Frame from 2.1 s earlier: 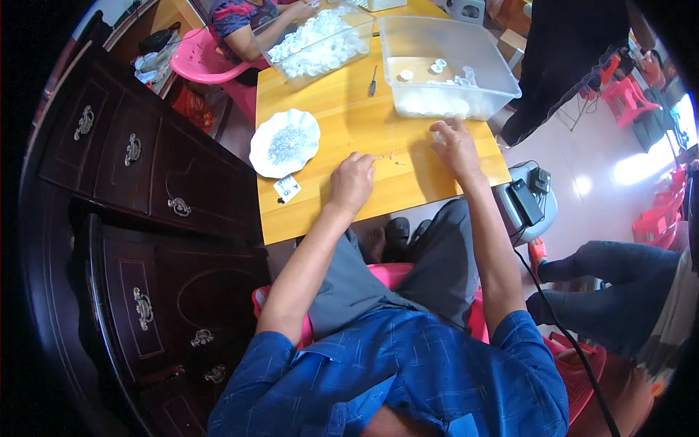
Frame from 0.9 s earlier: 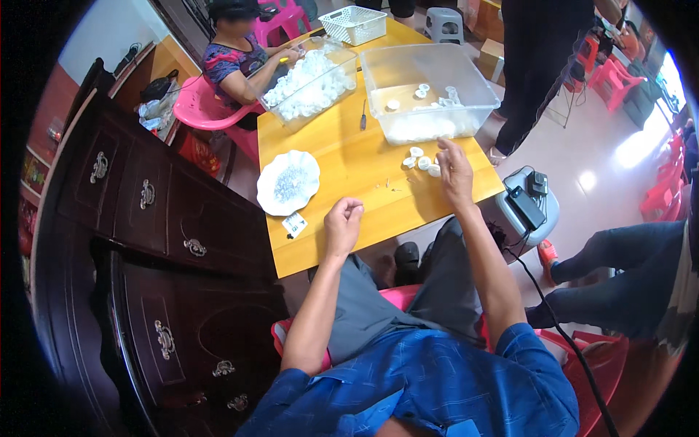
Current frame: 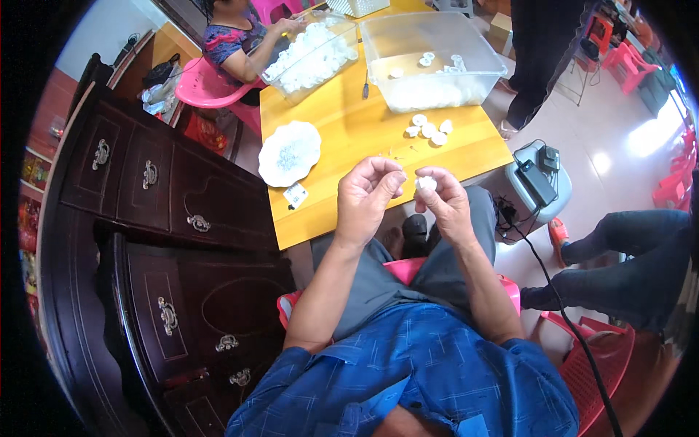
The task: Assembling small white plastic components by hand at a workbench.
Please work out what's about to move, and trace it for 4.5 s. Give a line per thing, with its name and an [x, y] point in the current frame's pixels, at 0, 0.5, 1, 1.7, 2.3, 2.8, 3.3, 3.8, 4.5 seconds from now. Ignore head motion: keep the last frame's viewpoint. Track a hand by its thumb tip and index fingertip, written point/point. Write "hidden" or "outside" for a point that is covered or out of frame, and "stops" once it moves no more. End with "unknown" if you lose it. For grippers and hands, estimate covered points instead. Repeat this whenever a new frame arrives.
white round plastic part: [426, 185] [423, 184] [413, 182] [424, 174] [418, 180] [421, 173] [409, 176] [411, 174] [405, 176]
left hand: [399, 173]/[399, 171] [408, 173]/[408, 173] [408, 169]/[407, 169] [416, 164]/[415, 167] [412, 169]/[410, 172] [416, 159]/[415, 165] [400, 166]/[395, 169] [403, 165]/[396, 168] [396, 167]/[389, 170]
right hand: [422, 189]/[419, 174] [425, 180]/[416, 169] [413, 186]/[413, 164] [415, 181]/[424, 166] [413, 185]/[409, 168] [422, 181]/[416, 162] [407, 186]/[408, 162] [407, 185]/[408, 162] [399, 187]/[403, 165]

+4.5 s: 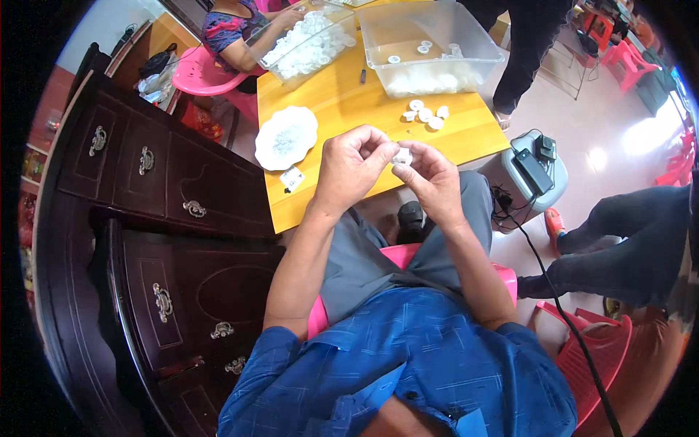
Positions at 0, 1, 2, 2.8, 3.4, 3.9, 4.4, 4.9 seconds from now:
white round plastic part: [402, 156] [390, 153] hidden [353, 114] stops
white round plastic part: [435, 123] [435, 123] [437, 123] [440, 127] [415, 163] [408, 176] stops
left hand: [393, 147]/[386, 150] [384, 133]/[385, 134] [348, 130]/[343, 130] [376, 139]/[379, 132] [378, 161]/[380, 159] [405, 169]/[411, 166] [395, 173]/[399, 170] [392, 173]/[392, 171]
right hand: [396, 168]/[399, 147] [393, 160]/[386, 151] [434, 136]/[439, 122] [443, 131]/[443, 130] [425, 161]/[417, 152] [402, 181]/[399, 157] [396, 186]/[398, 167] [392, 190]/[402, 169]

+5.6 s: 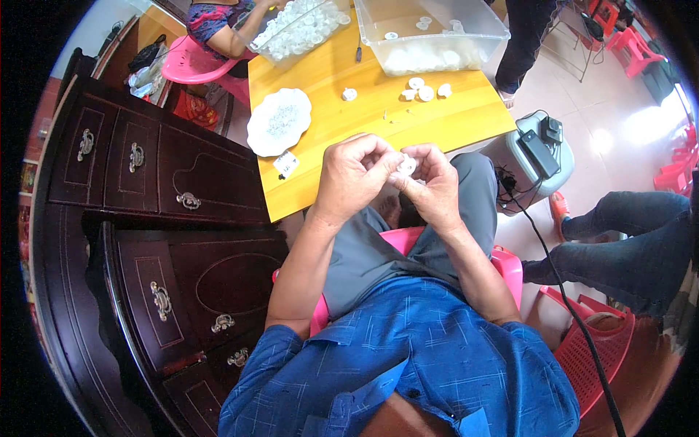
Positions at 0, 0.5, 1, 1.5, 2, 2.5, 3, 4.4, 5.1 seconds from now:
white round plastic part: [406, 165] [409, 165] [404, 165] [399, 164] [388, 157] [361, 97] [363, 73] stops
white round plastic part: [426, 94] [426, 94] [426, 94] [426, 94] [426, 94] [426, 94] [423, 95] [435, 145] [426, 140]
left hand: [396, 157]/[389, 160] [397, 155]/[393, 157] [392, 155]/[387, 156] [383, 151]/[384, 148] [378, 153]/[378, 152] [356, 100]/[354, 95] [385, 117]/[382, 115] [402, 137]/[406, 132] [395, 134]/[400, 134]
right hand: [390, 177]/[402, 157] [389, 175]/[402, 156] [387, 175]/[408, 154] [381, 176]/[400, 155] [378, 177]/[393, 153] [435, 101]/[437, 88] [426, 101]/[430, 95] [435, 149]/[430, 130] [428, 145]/[419, 130]

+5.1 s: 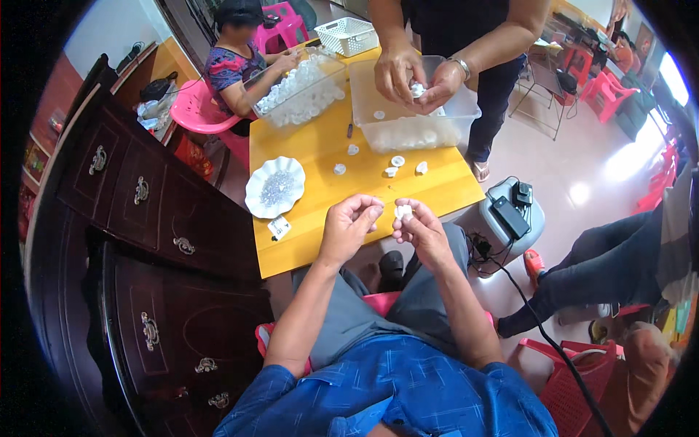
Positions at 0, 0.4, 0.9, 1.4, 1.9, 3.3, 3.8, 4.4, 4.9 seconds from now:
white round plastic part: [403, 212] [412, 197] [407, 188] stops
white plastic lamp socket part: [417, 91] [417, 91] [417, 91] [417, 91] [375, 123] [344, 138] [342, 138] [330, 130] [339, 109]
left hand: [378, 207]/[382, 206] [349, 212]/[348, 211] [349, 210]/[349, 200] [348, 212]/[344, 199] [339, 166]/[338, 154] [329, 144]/[339, 137] [335, 145]/[333, 121] [329, 139]/[329, 116] [324, 120]/[328, 107]
right hand: [406, 216]/[399, 202] [413, 200]/[415, 193] [412, 179]/[417, 167] [396, 111]/[382, 107] [384, 123]/[370, 118] [362, 132]/[342, 139] [360, 133]/[335, 137] [349, 126]/[326, 130] [358, 104]/[335, 113]

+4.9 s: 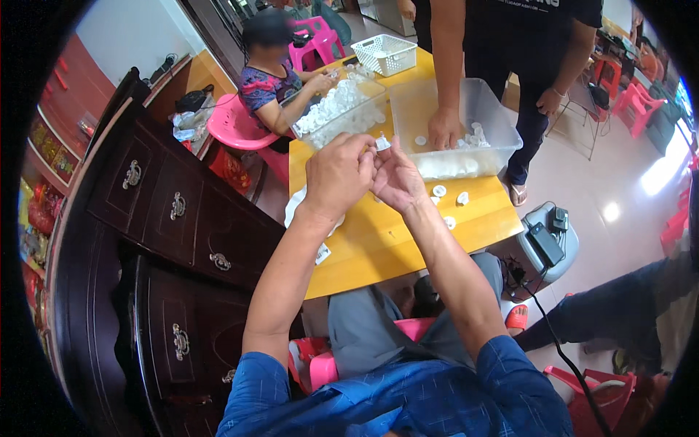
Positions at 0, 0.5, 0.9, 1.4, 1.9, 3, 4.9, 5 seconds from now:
white plastic lamp socket part: [381, 143] [369, 100] [336, 80] stops
left hand: [367, 154]/[370, 140] [383, 130]/[377, 111] [362, 117]/[349, 92] [356, 124]/[338, 94] [361, 120]/[340, 88] [332, 94]/[327, 71] [338, 90]/[334, 77] [336, 89]/[333, 76]
right hand: [400, 135]/[377, 144] [391, 96]/[363, 102] [367, 73]/[334, 84] [361, 76]/[328, 91] [365, 71]/[332, 86] [354, 74]/[329, 79] stops

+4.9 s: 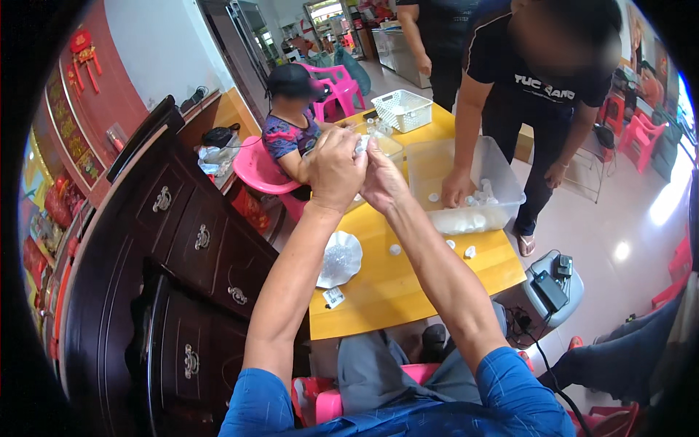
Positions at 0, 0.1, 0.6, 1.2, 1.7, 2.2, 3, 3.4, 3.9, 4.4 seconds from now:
white plastic lamp socket part: [362, 144] [362, 145] [363, 149] [372, 162] [376, 172] [373, 175] [382, 171] [383, 184] [388, 190] [381, 208]
left hand: [362, 153]/[359, 140] [360, 151]/[358, 139] [362, 159]/[360, 143] [368, 171]/[366, 155] [373, 181]/[372, 163] [369, 182]/[372, 167] [379, 180]/[379, 162] [381, 192]/[382, 175] [392, 198]/[391, 181] [387, 214]/[378, 201]
right hand: [375, 137]/[355, 140] [374, 137]/[355, 139] [378, 142]/[356, 148] [385, 158]/[367, 162] [382, 174]/[371, 176] [381, 171]/[368, 176] [394, 167]/[375, 169] [397, 180]/[379, 181] [402, 185]/[383, 189] [455, 248]/[450, 243]

